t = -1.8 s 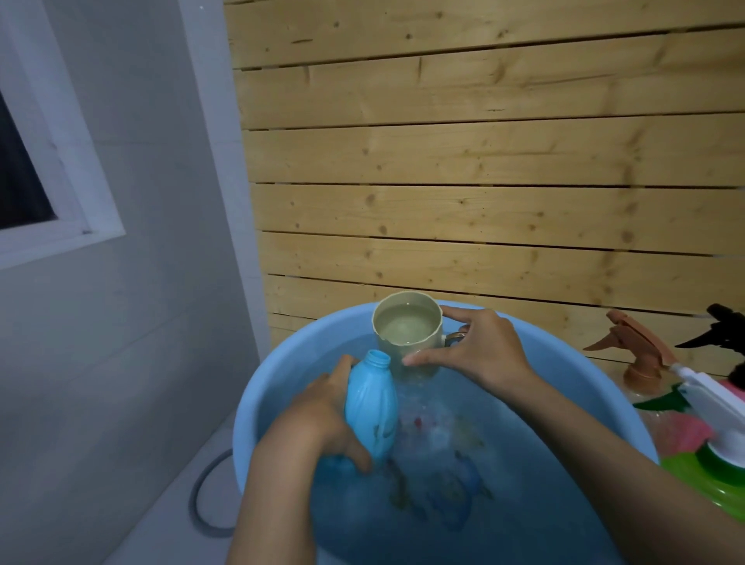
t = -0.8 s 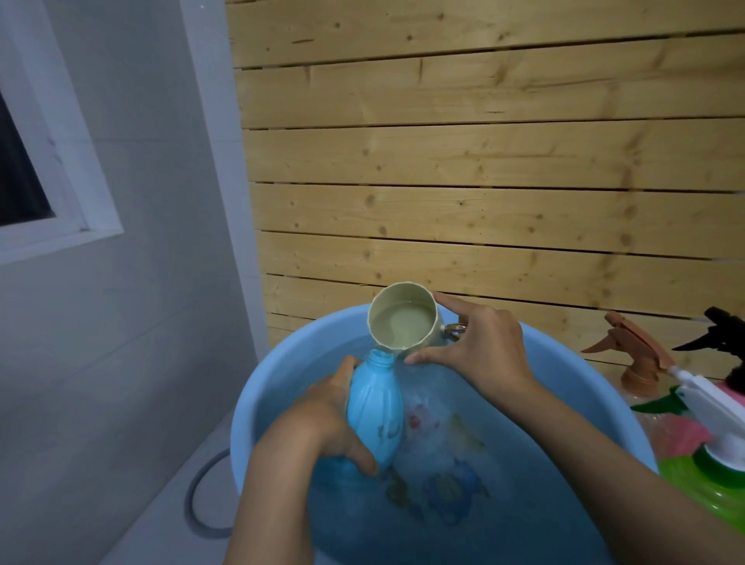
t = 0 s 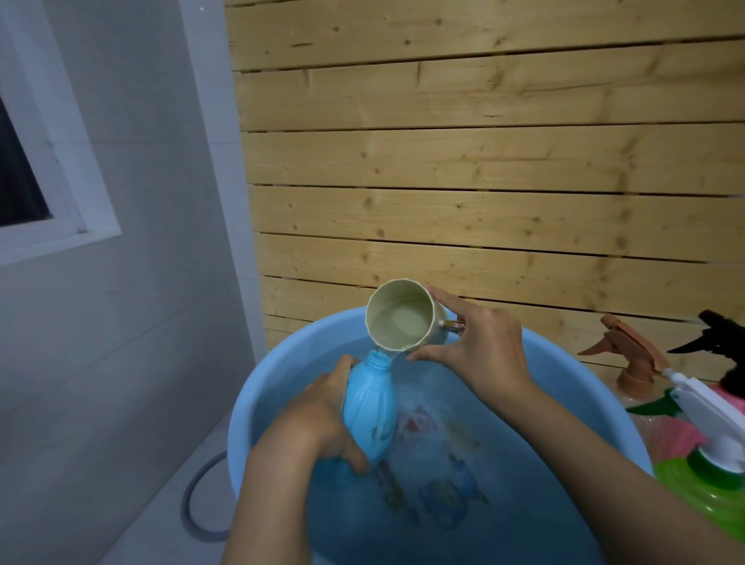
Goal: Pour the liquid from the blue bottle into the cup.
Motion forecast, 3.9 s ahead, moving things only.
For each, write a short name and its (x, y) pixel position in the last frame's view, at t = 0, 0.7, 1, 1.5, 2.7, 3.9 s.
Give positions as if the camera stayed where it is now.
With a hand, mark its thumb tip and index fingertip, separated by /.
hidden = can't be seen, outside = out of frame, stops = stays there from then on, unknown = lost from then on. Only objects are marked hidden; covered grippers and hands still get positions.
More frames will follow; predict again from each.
blue plastic bottle: (370, 408) (371, 407) (372, 399) (369, 396) (371, 402) (358, 366)
pale green cup with metal handle: (404, 316) (405, 311) (409, 302) (409, 300) (408, 285) (434, 369)
left hand: (366, 470)/(364, 373) (365, 472)/(368, 371) (373, 458)/(370, 352) (379, 453)/(365, 352) (381, 460)/(365, 364) (387, 415)/(349, 327)
right hand: (400, 359)/(420, 283) (401, 355)/(426, 281) (405, 341)/(434, 269) (409, 341)/(435, 268) (431, 301)/(425, 253) (461, 359)/(444, 346)

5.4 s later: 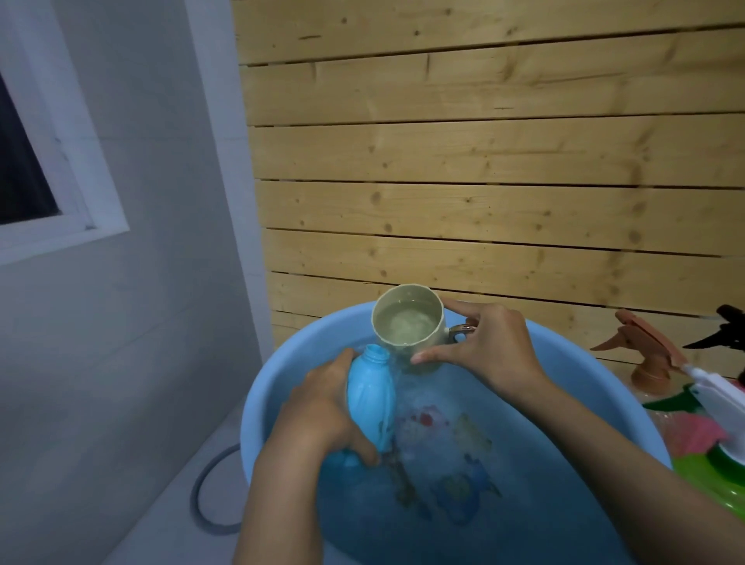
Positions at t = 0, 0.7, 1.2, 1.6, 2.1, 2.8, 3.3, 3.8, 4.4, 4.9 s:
pale green cup with metal handle: (409, 322) (409, 319) (408, 315) (408, 316) (408, 313) (405, 315) (405, 311) (404, 311) (398, 293) (408, 304)
left hand: (379, 460)/(364, 360) (378, 466)/(369, 371) (379, 469)/(370, 379) (379, 465)/(370, 376) (377, 469)/(370, 378) (377, 474)/(372, 382) (377, 471)/(371, 382) (380, 469)/(371, 378) (379, 473)/(370, 383) (380, 466)/(371, 363)
right hand: (406, 361)/(431, 291) (409, 362)/(425, 289) (410, 359)/(426, 285) (410, 358)/(425, 282) (412, 359)/(427, 283) (412, 361)/(422, 284) (412, 352)/(423, 279) (416, 350)/(418, 280) (426, 293)/(410, 261) (432, 332)/(415, 279)

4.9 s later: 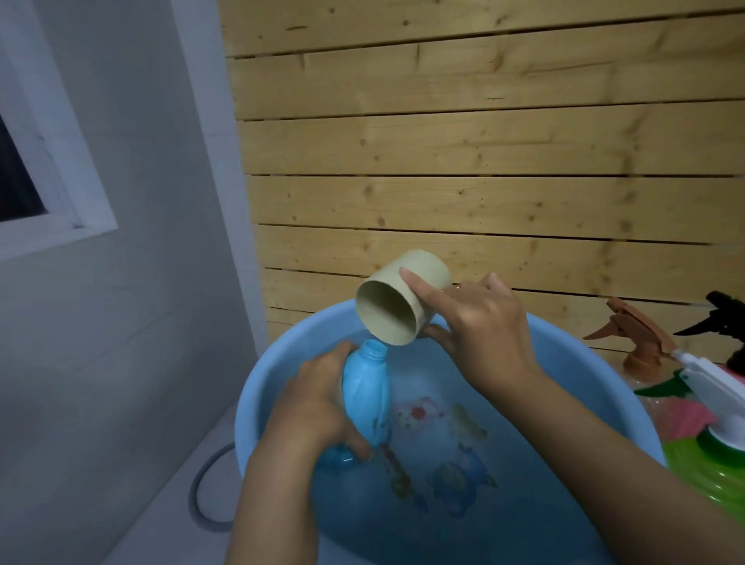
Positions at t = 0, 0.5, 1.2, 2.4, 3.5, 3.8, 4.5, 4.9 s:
blue plastic bottle: (365, 396) (367, 379) (367, 390) (365, 402) stops
pale green cup with metal handle: (402, 297) (431, 360) (420, 352) (401, 314) (403, 307) (404, 306) (400, 305) (395, 294)
left hand: (376, 459)/(365, 357) (390, 431)/(364, 330) (382, 448)/(363, 342) (372, 466)/(360, 375) (374, 471)/(364, 380) (368, 471)/(363, 380) (375, 469)/(366, 376) (380, 468)/(365, 365)
right hand: (425, 325)/(408, 272) (457, 345)/(434, 332) (418, 380)/(431, 325) (408, 356)/(414, 281) (406, 349)/(421, 276) (406, 348)/(422, 274) (411, 342)/(412, 275) (417, 316)/(407, 265)

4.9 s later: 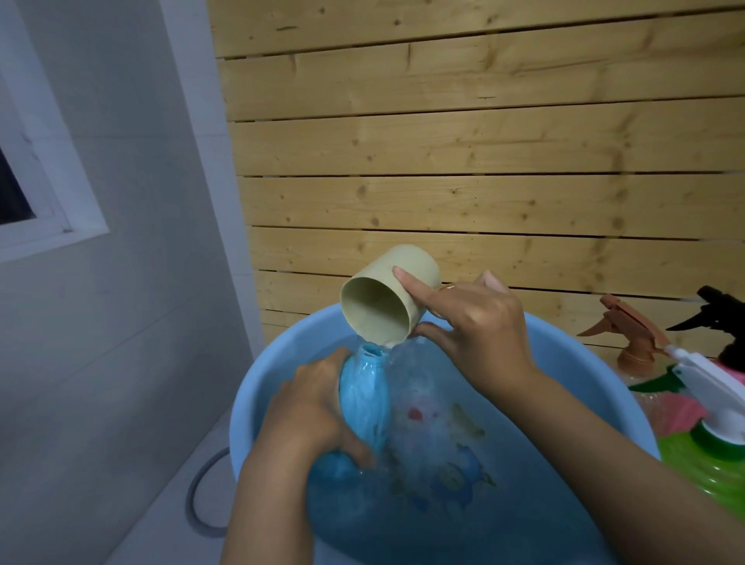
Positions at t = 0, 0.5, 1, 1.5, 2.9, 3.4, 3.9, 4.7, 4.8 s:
blue plastic bottle: (363, 403) (363, 400) (368, 383) (371, 376) (404, 365) (493, 396) (534, 393) (524, 411) (521, 408)
pale green cup with metal handle: (390, 295) (388, 289) (414, 307) (428, 367) hidden hidden (372, 406) stops
left hand: (378, 470)/(361, 366) (378, 463)/(360, 361) (389, 439)/(370, 336) (393, 429)/(372, 323) (453, 416)/(393, 302) (572, 491)/(478, 324) (643, 462)/(518, 342) (617, 458)/(511, 353) (610, 454)/(508, 351)
right hand: (412, 316)/(402, 265) (418, 293)/(397, 263) (456, 330)/(423, 291) (450, 348)/(425, 329) (412, 458)/(392, 344) (487, 502)/(484, 363) (513, 513)/(522, 381) (513, 560)/(539, 361) (527, 544)/(559, 374)

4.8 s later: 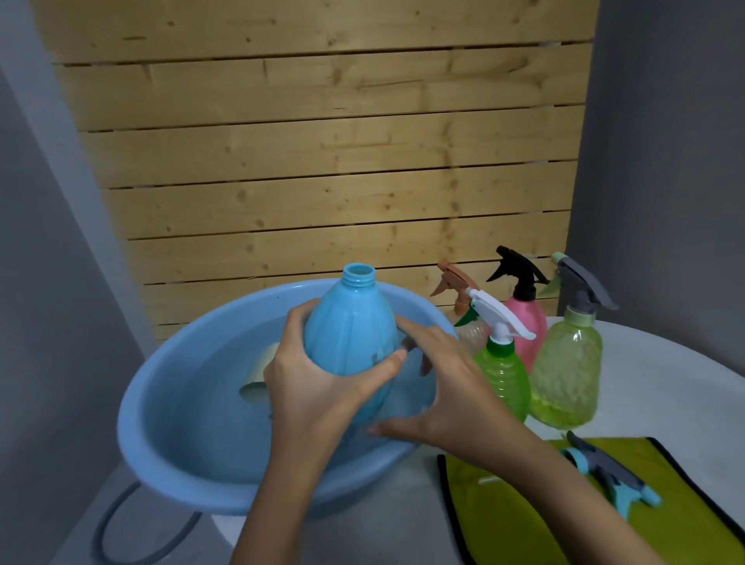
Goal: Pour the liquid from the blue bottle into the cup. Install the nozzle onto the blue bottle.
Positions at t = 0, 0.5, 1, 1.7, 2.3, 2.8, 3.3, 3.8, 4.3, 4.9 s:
blue plastic bottle: (350, 341) (355, 342) (388, 339) (386, 342) (388, 344) (382, 346) (355, 337) (323, 338) (320, 349) (321, 350)
gray and blue spray nozzle: (608, 472) (608, 472) (608, 472) (573, 403) (539, 338) (509, 273) (409, 194) (342, 218) (383, 222) (389, 220)
left hand: (407, 358)/(339, 304) (411, 359)/(342, 303) (445, 357)/(373, 300) (443, 361)/(371, 304) (446, 359)/(372, 305) (436, 360)/(370, 318) (414, 355)/(342, 311) (382, 350)/(312, 318) (378, 363)/(307, 329) (376, 366)/(310, 330)
right hand: (364, 432)/(377, 315) (479, 400)/(478, 398) (532, 438)/(539, 417) (568, 425)/(573, 414) (525, 333)/(531, 336) (492, 292)/(488, 281) (420, 216)/(427, 211) (360, 234)/(349, 231) (396, 227)/(382, 234) (400, 222)/(387, 226)

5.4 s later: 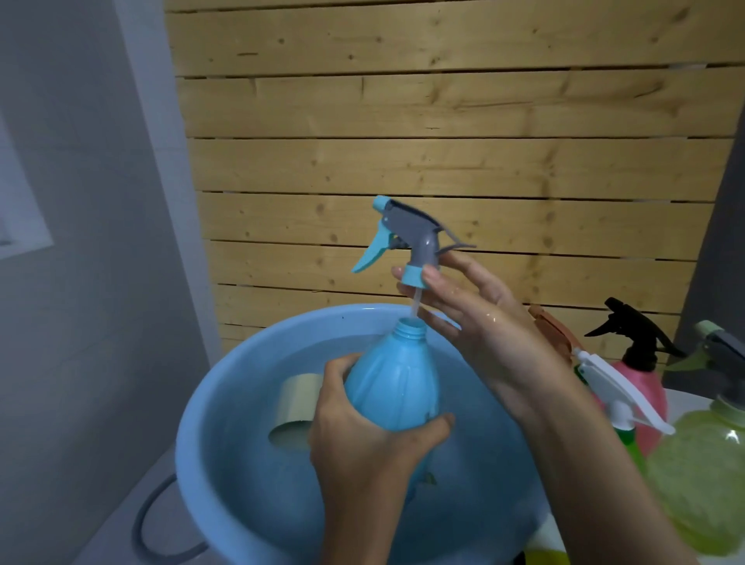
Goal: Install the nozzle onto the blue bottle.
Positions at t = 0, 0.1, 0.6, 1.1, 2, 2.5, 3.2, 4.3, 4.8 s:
blue plastic bottle: (392, 397) (390, 389) (368, 358) (390, 377) (353, 375) (359, 377) (366, 380) (404, 386) (499, 371)
gray and blue spray nozzle: (410, 231) (400, 242) (386, 223) (404, 256) (363, 246) (359, 270) (346, 262) (411, 257) (513, 237)
left hand: (456, 422)/(383, 373) (456, 411)/(379, 364) (439, 379)/(358, 313) (461, 395)/(377, 336) (420, 365)/(332, 339) (425, 374)/(339, 340) (432, 383)/(350, 341) (472, 406)/(386, 343) (575, 407)/(472, 324)
right hand: (425, 274)/(415, 258) (417, 288)/(411, 271) (402, 292)/(392, 263) (374, 320)/(380, 278) (408, 340)/(375, 311) (425, 292)/(372, 290) (365, 318)/(369, 280) (419, 276)/(416, 241) (534, 240)/(504, 227)

